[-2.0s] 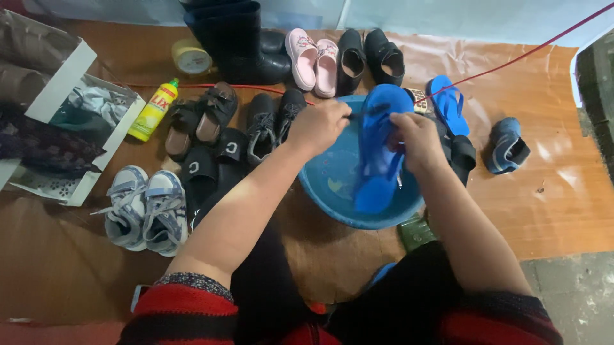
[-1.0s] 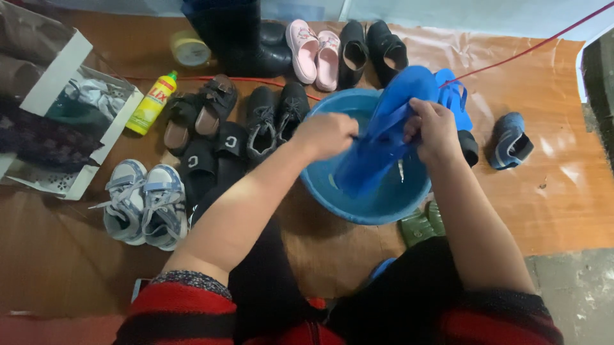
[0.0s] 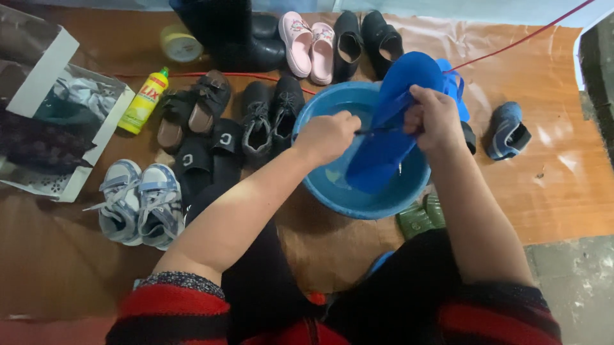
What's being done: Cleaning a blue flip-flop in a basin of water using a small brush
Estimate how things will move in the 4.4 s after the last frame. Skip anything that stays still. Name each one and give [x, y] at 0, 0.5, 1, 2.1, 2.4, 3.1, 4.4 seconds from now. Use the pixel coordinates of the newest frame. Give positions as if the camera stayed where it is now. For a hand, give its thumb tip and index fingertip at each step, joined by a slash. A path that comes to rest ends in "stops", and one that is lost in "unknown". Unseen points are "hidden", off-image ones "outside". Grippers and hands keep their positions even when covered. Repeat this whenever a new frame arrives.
blue flip-flop: [393, 123] [408, 110] [413, 102] [417, 130] [393, 140] [392, 123] [415, 116]
small black brush: [367, 131] [371, 140] [340, 184] [367, 116] [378, 108] [373, 112] [370, 140]
left hand: [351, 131]/[355, 131] [357, 141]/[361, 137] [335, 176]/[333, 183] [351, 121]/[351, 122] [363, 112]/[366, 107] [366, 115]/[356, 118] [355, 135]/[355, 138]
right hand: [412, 85]/[413, 97] [429, 81]/[430, 94] [433, 82]/[433, 95] [431, 111]/[433, 118] [410, 118]/[404, 126] [414, 99]/[411, 112] [431, 96]/[431, 106]

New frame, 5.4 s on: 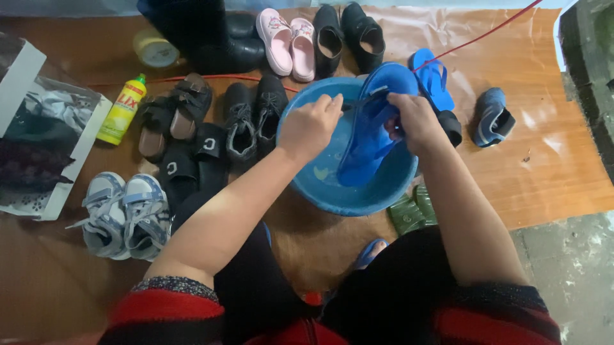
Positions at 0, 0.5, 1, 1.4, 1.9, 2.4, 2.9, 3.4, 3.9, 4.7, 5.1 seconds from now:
blue flip-flop: [375, 126] [373, 119] [399, 105] [390, 105] [397, 106] [408, 93] [423, 92] [413, 96] [405, 101] [428, 101] [422, 97]
small black brush: [355, 103] [350, 102] [350, 107] [347, 118] [356, 123] [353, 127] [353, 151] [348, 138] [351, 140] [321, 165] [340, 186]
left hand: [340, 112]/[339, 105] [335, 109]/[333, 101] [335, 115]/[335, 116] [338, 122]/[333, 124] [348, 126]/[340, 126] [338, 127]/[335, 134] [332, 151]/[333, 155] [326, 137]/[325, 144] [330, 137]/[331, 141] [313, 165]/[311, 170] [328, 179]/[326, 186]
right hand: [388, 95]/[387, 109] [388, 93]/[387, 105] [430, 76]/[426, 94] [414, 75]/[411, 96] [426, 75]/[420, 97] [443, 68]/[438, 93] [458, 70]/[443, 92] [445, 73]/[434, 90] [427, 75]/[429, 96] [438, 83]/[436, 102] [434, 89]/[425, 106]

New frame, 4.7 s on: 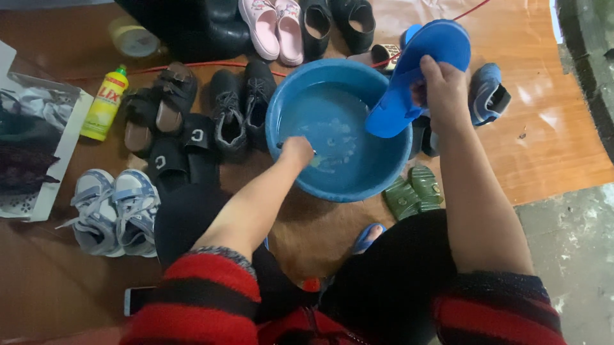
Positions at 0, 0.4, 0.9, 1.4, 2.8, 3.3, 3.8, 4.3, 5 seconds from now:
blue flip-flop: [415, 79] [410, 75] [399, 82] [392, 82] [388, 88] [384, 86] [380, 86] [381, 82] [358, 113]
small black brush: [312, 151] [332, 172] [344, 131] [342, 130] [321, 129] [329, 134] [335, 142] [324, 141] [322, 82]
left hand: [303, 152]/[302, 157] [320, 165]/[318, 172] [334, 131]/[323, 129] [314, 126]/[319, 132] [308, 122]/[297, 126] [320, 129]/[312, 131] [325, 136]/[315, 140] [313, 133]/[302, 143] [309, 87]/[308, 88]
right hand: [425, 58]/[424, 80] [422, 66]/[413, 84] [421, 59]/[416, 83] [417, 51]/[422, 75] [409, 52]/[411, 72] [410, 50]/[415, 71] [407, 48]/[413, 70] [402, 49]/[400, 72] [358, 85]/[364, 104]

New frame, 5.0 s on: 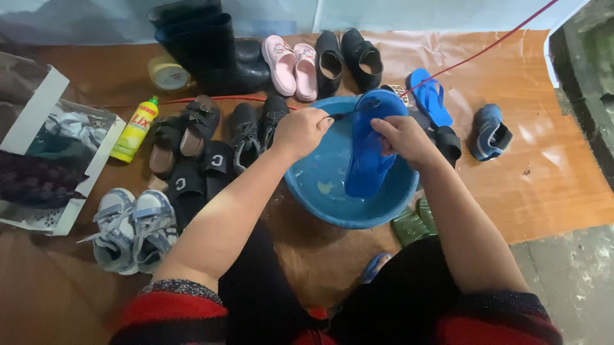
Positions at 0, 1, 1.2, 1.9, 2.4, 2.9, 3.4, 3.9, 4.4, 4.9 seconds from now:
blue flip-flop: [372, 144] [383, 128] [379, 127] [377, 134] [367, 148] [389, 124] [379, 136] [374, 131] [378, 139] [393, 120]
small black brush: [341, 115] [344, 142] [347, 128] [350, 120] [348, 109] [348, 142] [348, 114] [352, 110] [348, 112] [348, 130]
left hand: [329, 119]/[327, 120] [331, 137]/[326, 144] [330, 130]/[328, 134] [332, 124]/[329, 126] [333, 119]/[328, 115] [335, 135]/[327, 143] [331, 120]/[323, 125] [336, 118]/[332, 121] [334, 115]/[318, 134] [339, 127]/[325, 145]
right hand: [372, 119]/[378, 136] [396, 107]/[398, 118] [393, 109]/[395, 121] [391, 109]/[388, 120] [374, 123]/[374, 132] [407, 102]/[405, 108] [387, 110]/[385, 119] [392, 112]/[389, 120] [394, 112]/[394, 121] [424, 99]/[423, 109]

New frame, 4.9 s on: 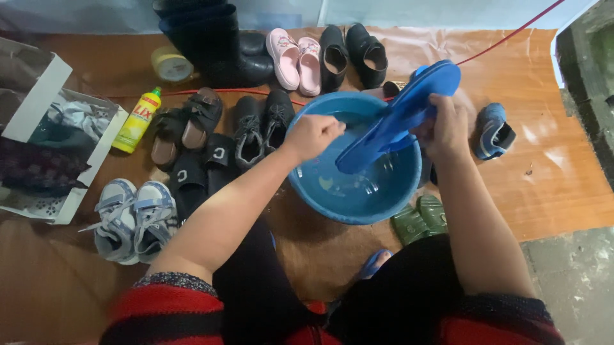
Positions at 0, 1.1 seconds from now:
small black brush: [352, 126] [365, 110]
left hand: [343, 122]/[328, 140] [363, 131]/[365, 141]
right hand: [429, 96]/[428, 107] [382, 115]/[372, 121]

